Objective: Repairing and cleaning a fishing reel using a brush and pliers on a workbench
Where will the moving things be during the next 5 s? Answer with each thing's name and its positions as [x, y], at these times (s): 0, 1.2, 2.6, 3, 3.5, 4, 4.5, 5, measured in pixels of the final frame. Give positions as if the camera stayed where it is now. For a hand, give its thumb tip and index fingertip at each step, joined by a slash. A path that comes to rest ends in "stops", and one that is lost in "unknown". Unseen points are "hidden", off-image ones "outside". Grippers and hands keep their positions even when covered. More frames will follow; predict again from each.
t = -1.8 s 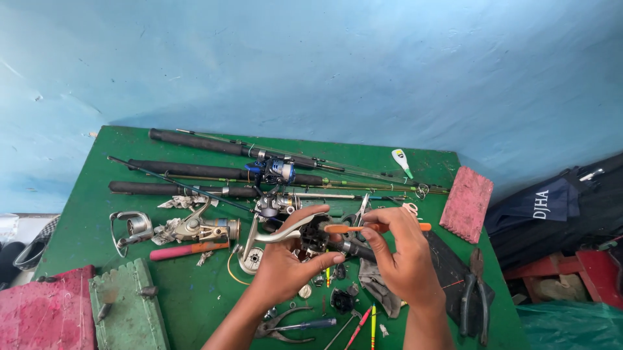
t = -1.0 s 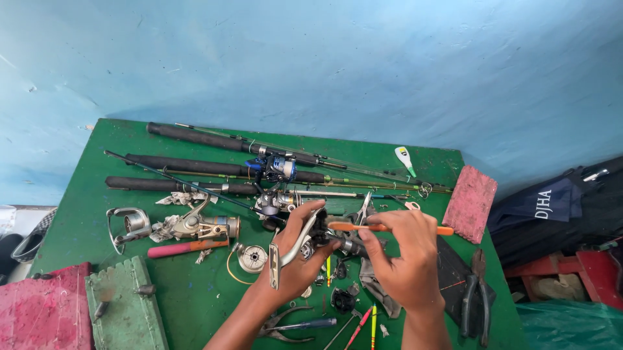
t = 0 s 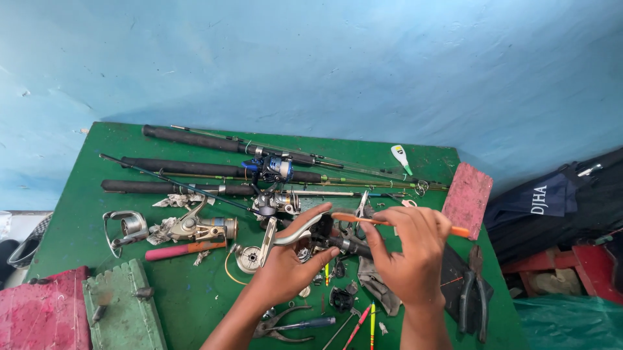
orange toothbrush: [391, 224] [389, 223] [373, 234] [367, 238] [392, 223] [417, 210] [378, 232] [362, 247]
left hand: [333, 254]/[332, 205] [327, 252]/[320, 251] [328, 257]/[334, 230] [326, 260]/[326, 244] [331, 258]/[322, 252] [329, 262]/[330, 199] [290, 249]/[318, 196] [300, 230]/[326, 197]
right hand: [365, 225]/[377, 219] [361, 225]/[371, 222] [341, 240]/[354, 239] [337, 247]/[349, 242] [364, 225]/[377, 220] [407, 213]/[416, 207] [371, 240]/[369, 227] [351, 251]/[352, 241]

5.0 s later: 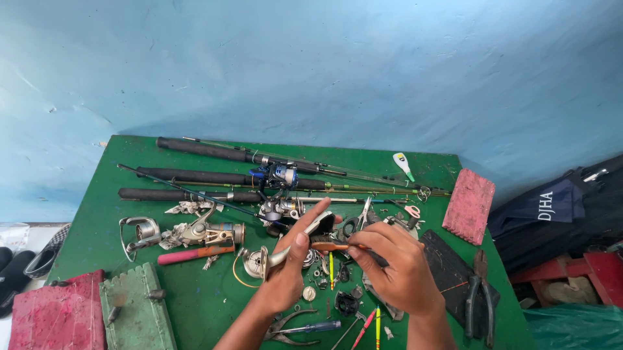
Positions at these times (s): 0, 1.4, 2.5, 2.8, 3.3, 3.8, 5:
orange toothbrush: [362, 248] [387, 234] [388, 237] [403, 228] [396, 231] [393, 234] [376, 233]
left hand: [301, 231]/[326, 200] [336, 259]/[334, 210] [335, 262]/[341, 229] [331, 260]/[342, 232] [331, 258]/[338, 230] [333, 260]/[325, 255] [332, 250]/[331, 221]
right hand: [351, 253]/[352, 243] [362, 232]/[372, 233] [362, 241]/[373, 238] [374, 221]/[386, 222] [371, 230]/[381, 229] [365, 232]/[377, 232] [347, 231]/[357, 233]

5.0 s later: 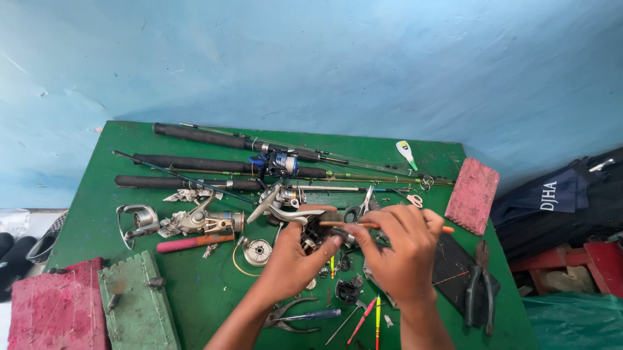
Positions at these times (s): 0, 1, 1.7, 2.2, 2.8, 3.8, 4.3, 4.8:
silver and black fishing reel body: [304, 224] [306, 223] [312, 222] [308, 230] [321, 253] [325, 256] [310, 230] [308, 234]
orange toothbrush: [380, 226] [379, 227] [408, 221] [419, 215] [367, 234] [378, 218] [375, 248] [365, 226]
left hand: [334, 242]/[333, 213] [338, 249]/[338, 216] [302, 222]/[325, 210] [262, 209]/[325, 228] [293, 221]/[322, 248] [287, 213]/[334, 246] [279, 201]/[307, 206] [269, 203]/[305, 213]
right hand: [350, 223]/[360, 226] [347, 222]/[360, 226] [382, 220]/[391, 219] [396, 212]/[409, 209] [340, 244]/[357, 239] [359, 221]/[359, 214] [346, 241]/[367, 248] [372, 232]/[364, 224]

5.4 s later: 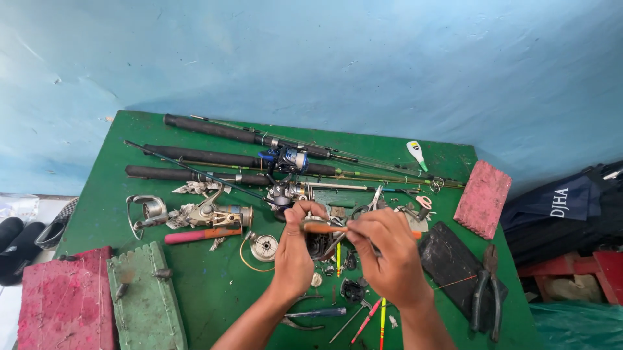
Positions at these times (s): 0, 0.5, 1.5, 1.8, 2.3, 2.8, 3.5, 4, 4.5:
silver and black fishing reel body: [320, 240] [321, 236] [332, 213] [329, 205] [345, 219] [338, 213] [343, 215] [339, 214] [328, 206]
orange toothbrush: [357, 231] [384, 226] [373, 226] [352, 225] [361, 212] [380, 219] [390, 231] [390, 226] [378, 238]
left hand: [286, 214]/[324, 216] [283, 214]/[327, 208] [319, 211]/[327, 185] [315, 213]/[325, 184] [335, 224]/[346, 201] [320, 213]/[335, 193] [323, 220]/[340, 201] [321, 216]/[337, 198] [313, 217]/[323, 198]
right hand: [348, 235]/[348, 226] [372, 229]/[374, 222] [374, 239]/[367, 213] [352, 241]/[343, 214] [362, 230]/[354, 200] [381, 232]/[385, 205] [373, 230]/[372, 220] [371, 225]/[372, 215] [363, 237]/[363, 226]

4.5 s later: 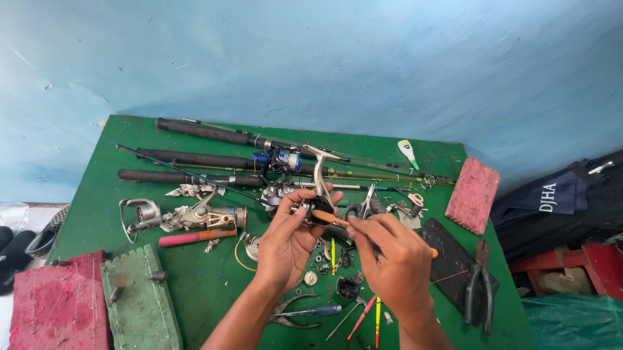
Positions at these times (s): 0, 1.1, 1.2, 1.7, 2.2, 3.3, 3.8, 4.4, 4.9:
orange toothbrush: [368, 231] [375, 222] [387, 220] [366, 227] [365, 233] [378, 216] [386, 214] [388, 217] [382, 225]
left hand: [303, 212]/[313, 193] [312, 215]/[320, 196] [310, 214]/[316, 192] [309, 226]/[313, 178] [307, 226]/[303, 177] [311, 230]/[315, 181] [309, 230]/[314, 185] [314, 232]/[317, 183] [317, 231]/[318, 178]
right hand: [353, 231]/[353, 221] [355, 224]/[357, 215] [363, 217]/[366, 216] [354, 228]/[352, 216] [353, 234]/[349, 223] [367, 219]/[365, 207] [371, 216]/[370, 204] [377, 222]/[378, 212] [368, 231]/[368, 221]

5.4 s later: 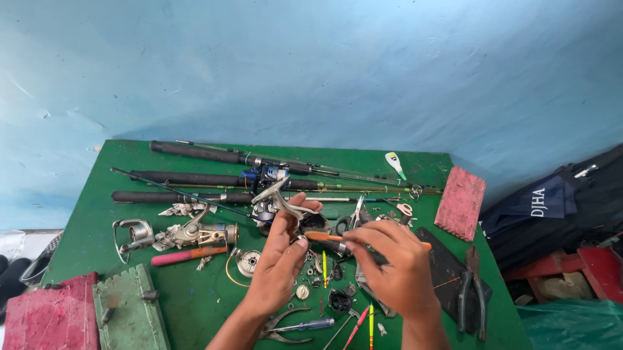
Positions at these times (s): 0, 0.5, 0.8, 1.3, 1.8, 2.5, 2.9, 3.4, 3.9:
orange toothbrush: [365, 240] [369, 237] [363, 242] [370, 236] [373, 233] [370, 233] [366, 234] [367, 231] [382, 224]
left hand: [304, 245]/[305, 195] [302, 245]/[301, 195] [304, 247]/[307, 197] [302, 249]/[306, 197] [306, 250]/[310, 198] [304, 251]/[309, 199] [303, 247]/[306, 196] [303, 244]/[304, 195] [312, 243]/[292, 213]
right hand: [350, 246]/[349, 237] [352, 238]/[349, 230] [346, 243]/[343, 234] [353, 239]/[352, 230] [357, 235]/[355, 224] [357, 235]/[355, 224] [353, 236]/[351, 227] [355, 233]/[354, 223] [378, 231]/[380, 216]

